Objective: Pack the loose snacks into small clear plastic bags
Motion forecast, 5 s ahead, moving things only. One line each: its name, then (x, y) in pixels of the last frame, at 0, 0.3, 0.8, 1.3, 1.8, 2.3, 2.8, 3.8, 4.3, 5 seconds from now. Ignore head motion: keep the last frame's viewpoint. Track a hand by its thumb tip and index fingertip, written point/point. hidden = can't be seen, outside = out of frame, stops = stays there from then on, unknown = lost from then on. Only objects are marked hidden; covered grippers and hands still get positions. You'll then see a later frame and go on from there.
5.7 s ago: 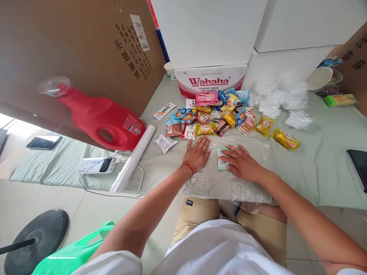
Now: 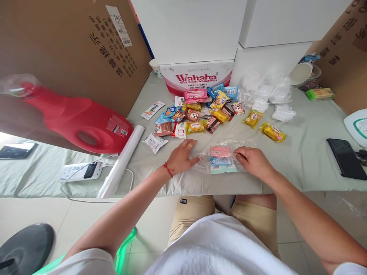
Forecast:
clear plastic wrap sheet: (221, 157) (218, 156) (213, 155) (223, 159) (226, 161) (223, 166) (227, 171) (228, 172) (224, 180) (211, 167)
mint green snack packet: (224, 168) (224, 168) (224, 168) (224, 168) (219, 172) (212, 177) (212, 177) (221, 176) (216, 176) (209, 177)
light blue snack packet: (221, 161) (221, 161) (221, 161) (221, 161) (218, 166) (211, 172) (213, 173) hidden hidden hidden
pink snack packet: (221, 151) (221, 151) (219, 151) (221, 153) (219, 158) (213, 166) (216, 166) (221, 171) (219, 167) (212, 163)
left hand: (200, 157)/(198, 143) (199, 145)/(193, 154) (185, 149)/(187, 144) (207, 164)/(206, 160) (207, 155)/(207, 158) (203, 154)/(202, 157) (209, 151)/(208, 153) (218, 169)/(221, 166) (218, 170)/(217, 173) (206, 157)/(191, 146)
right hand: (236, 154)/(233, 158) (234, 152)/(232, 155) (228, 151)/(231, 158) (227, 156)/(234, 159) (227, 161)/(219, 156) (223, 168)/(217, 165) (226, 174)/(216, 160) (235, 155)/(234, 149) (222, 162)/(217, 162) (214, 175)/(203, 167)

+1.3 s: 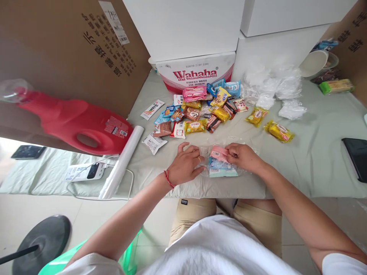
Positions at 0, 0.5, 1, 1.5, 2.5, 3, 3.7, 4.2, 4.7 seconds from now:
clear plastic wrap sheet: (224, 160) (226, 163) (222, 169) (228, 174) (229, 177) (223, 186) (209, 172) (210, 175) (224, 185)
mint green snack packet: (222, 171) (219, 174) (211, 179) (212, 179) (221, 179) (216, 179) (208, 180) (208, 183) (218, 178)
light blue snack packet: (220, 164) (218, 168) (211, 174) (212, 174) hidden hidden hidden hidden hidden
pink snack packet: (221, 154) (219, 160) (213, 168) (216, 168) (221, 174) (219, 169) (212, 164) (212, 165) (214, 170)
left hand: (206, 167)/(205, 162) (206, 157)/(206, 160) (202, 156)/(201, 159) (209, 152)/(207, 154) (218, 171)/(222, 168) (218, 172)/(217, 175) (205, 159)/(190, 147) (206, 163)/(203, 162) (209, 183)/(219, 179)
right hand: (227, 157)/(235, 161) (228, 163)/(220, 157) (223, 170)/(217, 167) (226, 176)/(216, 161) (236, 157)/(235, 150) (221, 165)/(217, 164) (214, 178)/(203, 168) (213, 179)/(203, 171) (252, 191)/(235, 180)

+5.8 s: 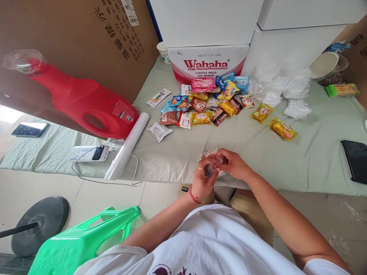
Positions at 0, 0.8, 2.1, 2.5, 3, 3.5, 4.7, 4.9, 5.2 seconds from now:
clear plastic wrap sheet: (210, 163) (233, 172) hidden (348, 97) stops
clear plastic wrap sheet: (298, 109) (298, 109) (298, 109) (311, 103) (239, 132) (239, 126) (232, 117) (231, 119) (230, 123)
crumpled plastic wad: hidden hidden hidden hidden hidden hidden (327, 103) (293, 96) (297, 90)
left hand: (217, 168)/(213, 163) (229, 179)/(235, 179) (192, 163)/(193, 159) (192, 162)/(194, 161) (236, 138)/(230, 124) (231, 127)/(226, 126) (229, 128)/(224, 125) (232, 128)/(223, 127) (228, 124)/(224, 128)
right hand: (215, 166)/(218, 163) (244, 166)/(234, 169) unknown

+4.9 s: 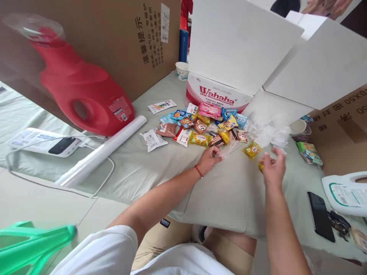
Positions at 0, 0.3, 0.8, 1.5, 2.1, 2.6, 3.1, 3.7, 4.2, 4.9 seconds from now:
clear plastic wrap sheet: (229, 148) (227, 151) (224, 147) (225, 152) (248, 171) (228, 182) (228, 186) (230, 185) stops
left hand: (228, 157)/(219, 154) (226, 153)/(220, 155) (214, 145)/(210, 145) (198, 132)/(197, 133) (221, 168)/(217, 168) (198, 195)/(203, 201) (194, 203)/(202, 198) (212, 200)/(211, 202) (212, 191)/(212, 194) (219, 201)/(214, 185)
right hand: (263, 149)/(270, 146) (228, 155)/(228, 156) (245, 154)/(242, 152) (250, 165)/(251, 168) (284, 196)/(287, 197) (249, 197)/(238, 200) (232, 210)/(228, 215) (241, 217)/(235, 216) (231, 207)/(230, 204) (231, 208)/(229, 210)

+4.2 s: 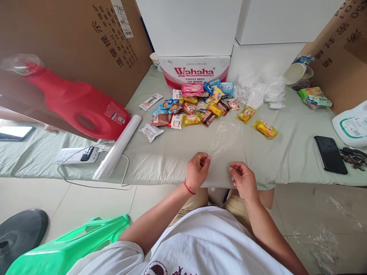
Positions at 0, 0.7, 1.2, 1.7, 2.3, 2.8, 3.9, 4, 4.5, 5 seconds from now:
clear plastic wrap sheet: (225, 149) (226, 147) (225, 153) (214, 152) (225, 152) (224, 152) (200, 155) (197, 155) (200, 164) (204, 165)
left hand: (209, 158)/(210, 161) (217, 165)/(209, 153) (202, 147)/(202, 152) (185, 157)/(184, 161) (220, 165)/(210, 154) (199, 137)/(197, 137) (174, 150)/(170, 159) (172, 154)/(169, 164) (172, 156)/(171, 168) (174, 164)/(173, 179)
right hand: (228, 167)/(230, 166) (228, 168)/(230, 171) (238, 175)/(239, 175) (213, 153)/(214, 144) (210, 156)/(206, 142) (214, 153)/(207, 142) (214, 146)/(209, 139) (214, 145)/(211, 142) (219, 150)/(212, 145) (204, 137)/(205, 139)

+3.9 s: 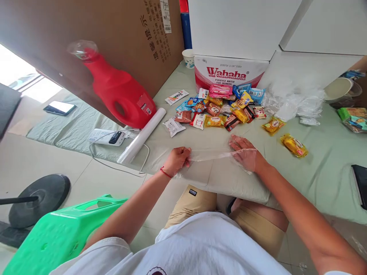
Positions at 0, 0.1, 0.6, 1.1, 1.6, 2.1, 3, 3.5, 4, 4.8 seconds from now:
clear plastic wrap sheet: (218, 159) (215, 158) (218, 169) (223, 171) (216, 165) (219, 151) (228, 158) (221, 155) (219, 164) (220, 161)
left hand: (194, 149)/(188, 157) (192, 152)/(187, 163) (191, 154)/(188, 166) (193, 164)/(189, 178) (189, 177)/(186, 193) (182, 137)/(183, 146) (201, 135)/(196, 140) (201, 139)/(196, 139) (204, 147)/(203, 138) (202, 144)/(202, 135)
right hand: (233, 153)/(229, 144) (234, 152)/(230, 148) (241, 159)/(233, 151) (227, 142)/(226, 144) (204, 133)/(202, 135) (194, 134)/(192, 132) (213, 144)/(209, 146) (210, 169)/(199, 161) (184, 196)/(176, 190) (238, 154)/(244, 143)

